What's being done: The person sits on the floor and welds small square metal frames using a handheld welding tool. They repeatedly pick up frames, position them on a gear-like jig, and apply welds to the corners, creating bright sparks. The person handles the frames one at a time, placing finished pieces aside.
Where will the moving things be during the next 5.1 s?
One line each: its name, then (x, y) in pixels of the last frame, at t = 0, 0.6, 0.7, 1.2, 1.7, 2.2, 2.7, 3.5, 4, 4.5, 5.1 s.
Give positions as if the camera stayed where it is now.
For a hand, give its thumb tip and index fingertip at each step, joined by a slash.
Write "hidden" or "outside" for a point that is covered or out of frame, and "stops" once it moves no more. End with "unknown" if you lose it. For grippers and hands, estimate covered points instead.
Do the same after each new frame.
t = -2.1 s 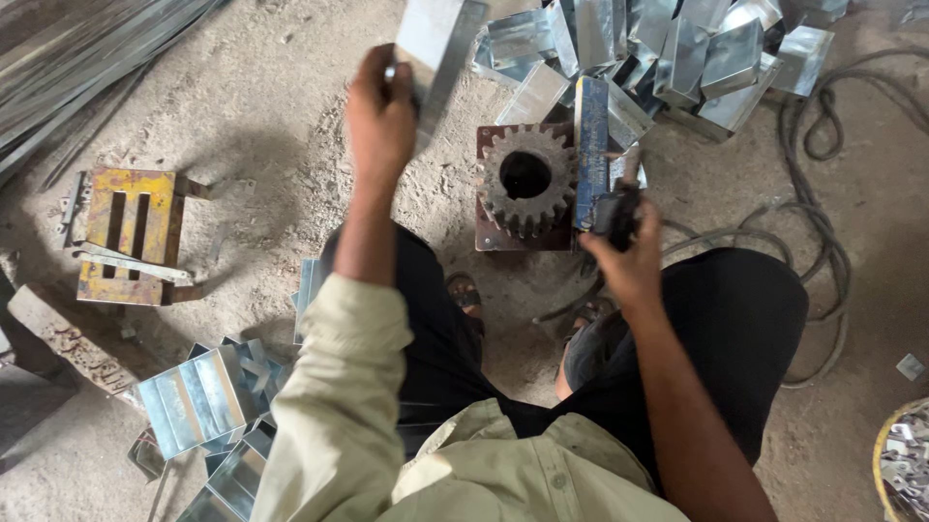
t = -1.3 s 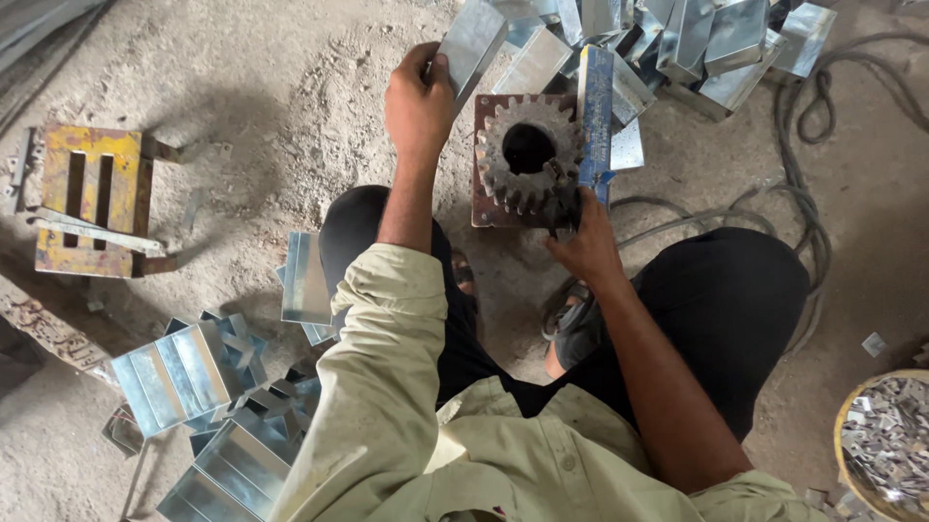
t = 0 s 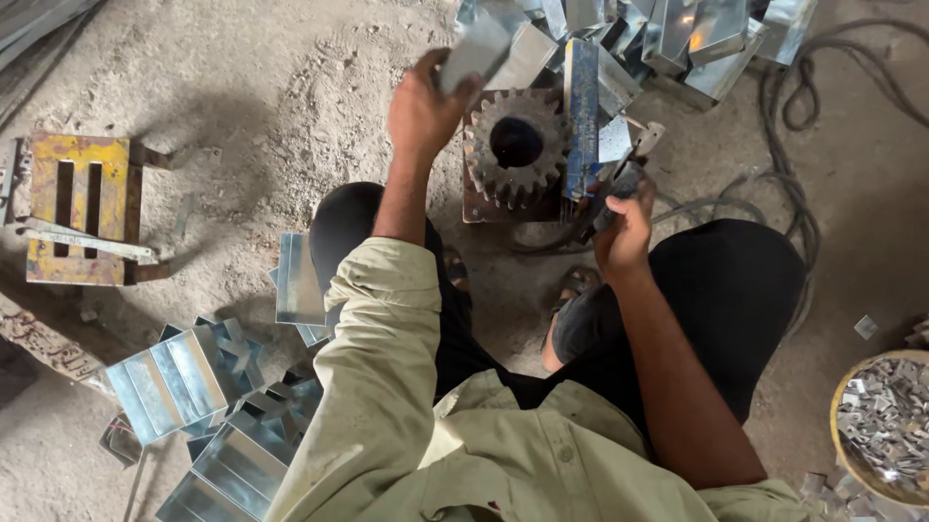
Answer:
black welding electrode holder: (621, 184) (609, 174) (605, 179) (597, 178) (606, 178) (601, 178) (596, 179) (615, 183) (627, 185) (609, 185) (587, 194)
galvanized rectangular metal frame: (473, 55) (520, 143) (522, 145) (525, 154) (525, 154) (525, 154) (525, 154) (521, 152) (519, 151) (509, 134) (505, 137)
left hand: (473, 82)/(449, 54) (518, 167)/(526, 122) (520, 171)/(527, 120) (489, 96)/(491, 64) (479, 100)/(488, 78) (483, 94)/(493, 74) (483, 96)/(488, 76) (496, 83)/(504, 65) (522, 184)/(517, 129) (507, 132)/(500, 120) (461, 137)/(467, 144)
right hand: (616, 204)/(625, 171) (569, 208)/(633, 163) (567, 210)/(629, 162) (566, 212)/(622, 158) (572, 211)/(624, 163) (574, 213)/(625, 160) (570, 215)/(617, 159) (586, 208)/(643, 163) (588, 208)/(654, 165) (573, 211)/(634, 162) (563, 229)/(610, 172)

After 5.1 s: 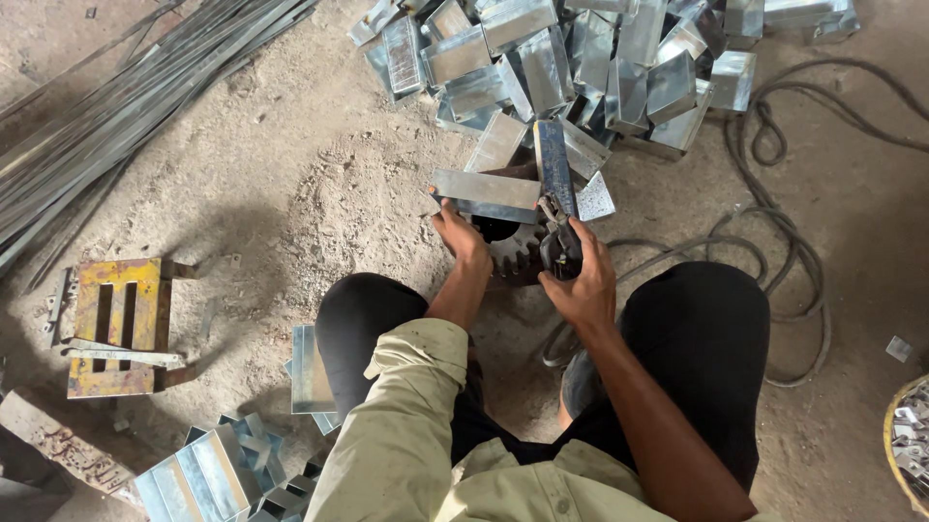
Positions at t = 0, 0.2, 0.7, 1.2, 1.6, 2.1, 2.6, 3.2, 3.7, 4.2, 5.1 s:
black welding electrode holder: (559, 239) (561, 244) (565, 245) (584, 234) (587, 230) (573, 237) (566, 237) (567, 237) (591, 228) (569, 236) (563, 242)
galvanized rectangular metal frame: (486, 194) (490, 196) (490, 196) (487, 192) (484, 211) (489, 217) (500, 213) (500, 213) (494, 214) (495, 194) (496, 197)
left hand: (444, 202)/(452, 206) (438, 209)/(442, 212) (443, 209)/(452, 214) (476, 195)/(483, 197) (498, 247)/(505, 230) (496, 207)/(508, 193) (459, 165)/(466, 149) (453, 158)/(449, 138) (500, 231)/(494, 197) (491, 195)/(480, 188) (432, 185)/(427, 191)
right hand: (543, 275)/(575, 217) (543, 271)/(575, 218) (545, 257)/(574, 217) (554, 266)/(600, 215) (557, 263)/(606, 212) (544, 267)/(591, 217) (541, 269)/(581, 213) (547, 267)/(575, 216) (557, 254)/(609, 209) (543, 266)/(586, 216) (543, 275)/(578, 222)

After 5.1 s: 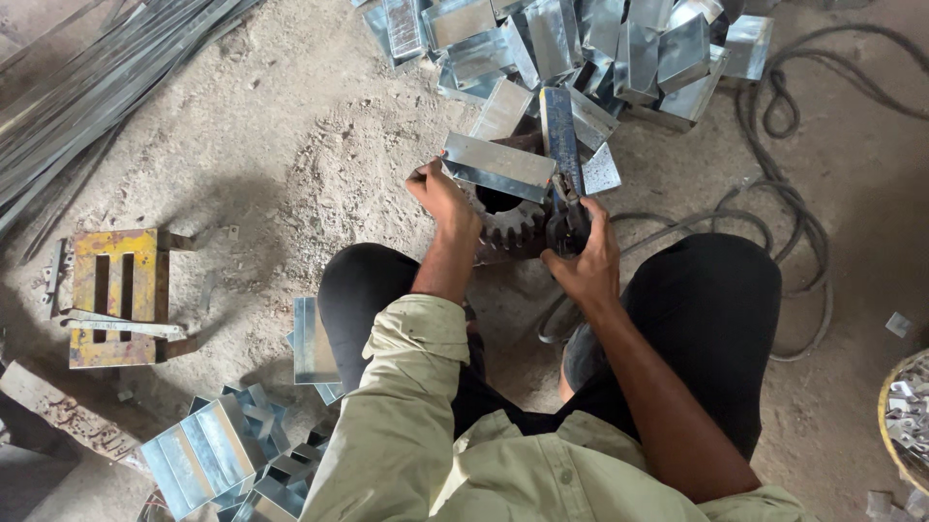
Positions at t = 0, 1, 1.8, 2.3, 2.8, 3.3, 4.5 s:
black welding electrode holder: (568, 218) (652, 198) (659, 191) (642, 209) (620, 197) (618, 184) (572, 174)
galvanized rectangular metal frame: (498, 167) (498, 167) (477, 190) hidden hidden hidden hidden
galvanized rectangular metal frame: hidden hidden hidden hidden (339, 316) (320, 203) (505, 150)
left hand: (432, 159)/(427, 165) (418, 183)/(421, 190) (478, 144)/(463, 143) (324, 170)/(323, 150) (354, 326)/(345, 322) (331, 220)/(301, 217) (472, 119)/(454, 94)
right hand: (546, 251)/(584, 197) (608, 220)/(674, 185) (617, 210)/(683, 177) (613, 223)/(671, 186) (601, 219)/(652, 177) (585, 212)/(643, 163) (543, 205)/(586, 148)

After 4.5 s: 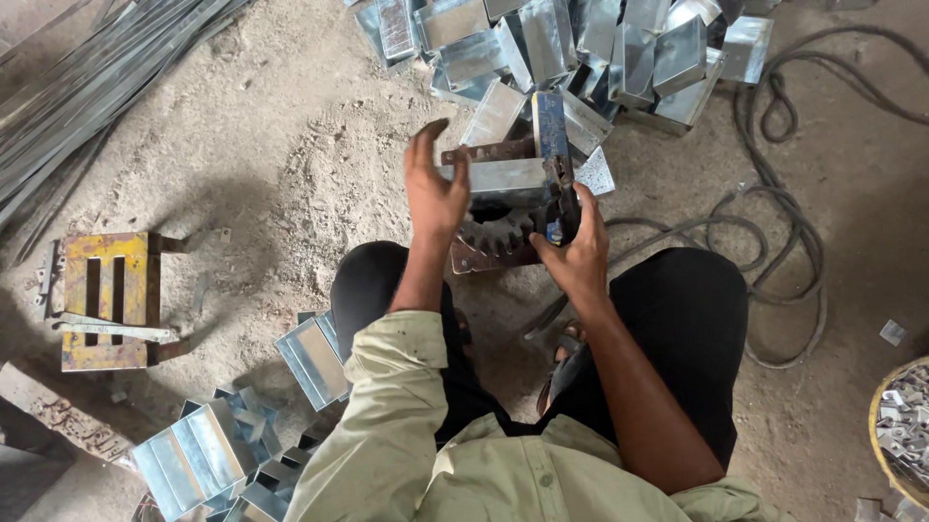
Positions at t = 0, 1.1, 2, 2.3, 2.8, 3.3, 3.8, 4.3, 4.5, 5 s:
black welding electrode holder: (562, 206) (583, 201) (556, 209) (556, 209) (557, 214) (569, 204) (576, 200) (584, 198) stops
galvanized rectangular metal frame: (495, 180) (493, 178) (482, 163) (481, 166) (481, 166) (481, 166) (488, 162) (498, 183) (490, 180) (487, 175)
left hand: (461, 149)/(444, 123) (509, 196)/(494, 138) (464, 169)/(454, 176) (432, 183)/(428, 189) (430, 183)/(426, 187) (434, 177)/(433, 186) (475, 155)/(481, 159) (493, 159)/(498, 161) (506, 201)/(505, 196) (486, 190)/(505, 177)
right hand: (532, 235)/(575, 181) (550, 226)/(606, 183) (530, 240)/(570, 185) (530, 239)/(569, 184) (534, 238)/(564, 186) (543, 226)/(581, 187) (544, 231)/(594, 181) (551, 229)/(604, 180) stops

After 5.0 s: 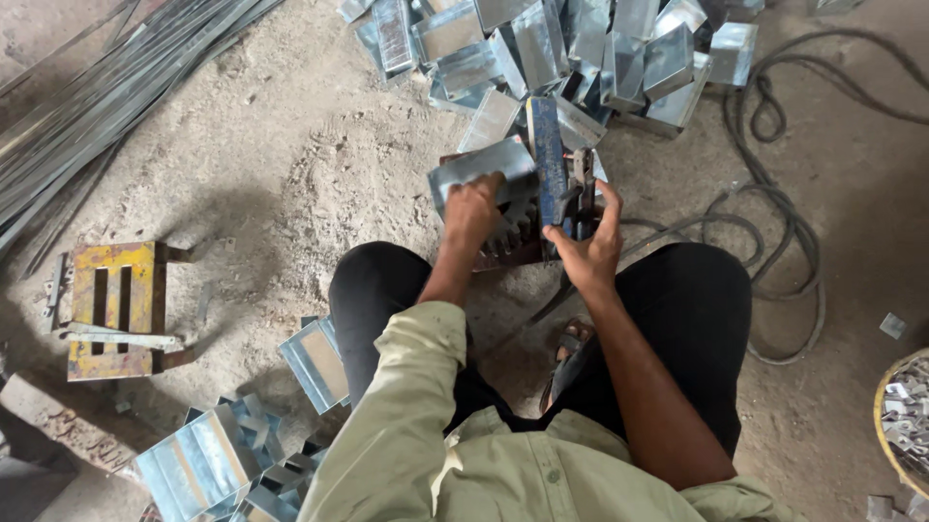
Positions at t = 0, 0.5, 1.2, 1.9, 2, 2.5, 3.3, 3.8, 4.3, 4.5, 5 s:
black welding electrode holder: (581, 200) (563, 202) (557, 206) (575, 195) (572, 194) (579, 194) (552, 207) (552, 205) (578, 196) (608, 185) (600, 190)
galvanized rectangular metal frame: (482, 175) (490, 181) (491, 181) (491, 181) (491, 181) (487, 136) (483, 163) (483, 167) (483, 167) (483, 167) outside
left hand: (482, 191)/(500, 177) (492, 166)/(496, 148) (440, 139)/(438, 125) (435, 140)/(431, 125) (444, 143)/(438, 126) (495, 174)/(474, 159) (446, 172)/(440, 183) (427, 177)/(429, 183) (431, 177)/(433, 185) (446, 179)/(446, 187) (455, 0)/outside
right hand: (548, 228)/(599, 180) (534, 230)/(576, 175) (538, 229)/(570, 175) (548, 219)/(596, 172) (547, 220)/(594, 172) (549, 223)/(599, 173) (532, 240)/(562, 185) (535, 237)/(561, 186) (548, 227)/(589, 180) (573, 211)/(626, 172) (569, 216)/(622, 175)

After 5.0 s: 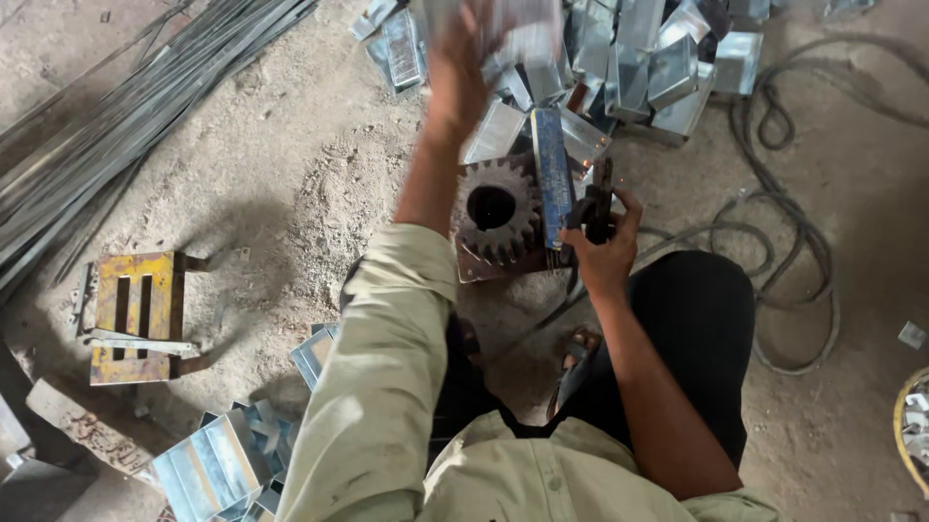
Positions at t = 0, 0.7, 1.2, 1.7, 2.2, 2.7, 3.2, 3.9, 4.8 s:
black welding electrode holder: (595, 207) (585, 210) (591, 210) (579, 207) (575, 209) (568, 208) (568, 212) (569, 217) (581, 205)
galvanized rectangular metal frame: hidden hidden (339, 361) (356, 302) (473, 150) (503, 188) (499, 190) (493, 193) (500, 187)
left hand: (450, 30)/(471, 3) (340, 378)/(330, 371) (367, 348)/(349, 353) (384, 304)/(376, 305) (457, 147)/(447, 153) (504, 173)/(495, 172) (434, 134)/(435, 133) (392, 139)/(405, 138) (504, 210)/(491, 174)
right hand: (565, 233)/(616, 193) (564, 232)/(607, 186) (573, 233)/(609, 188) (557, 234)/(597, 186) (549, 231)/(591, 190) (544, 236)/(582, 187) (552, 234)/(590, 186) (542, 238)/(570, 192) (555, 229)/(601, 186)

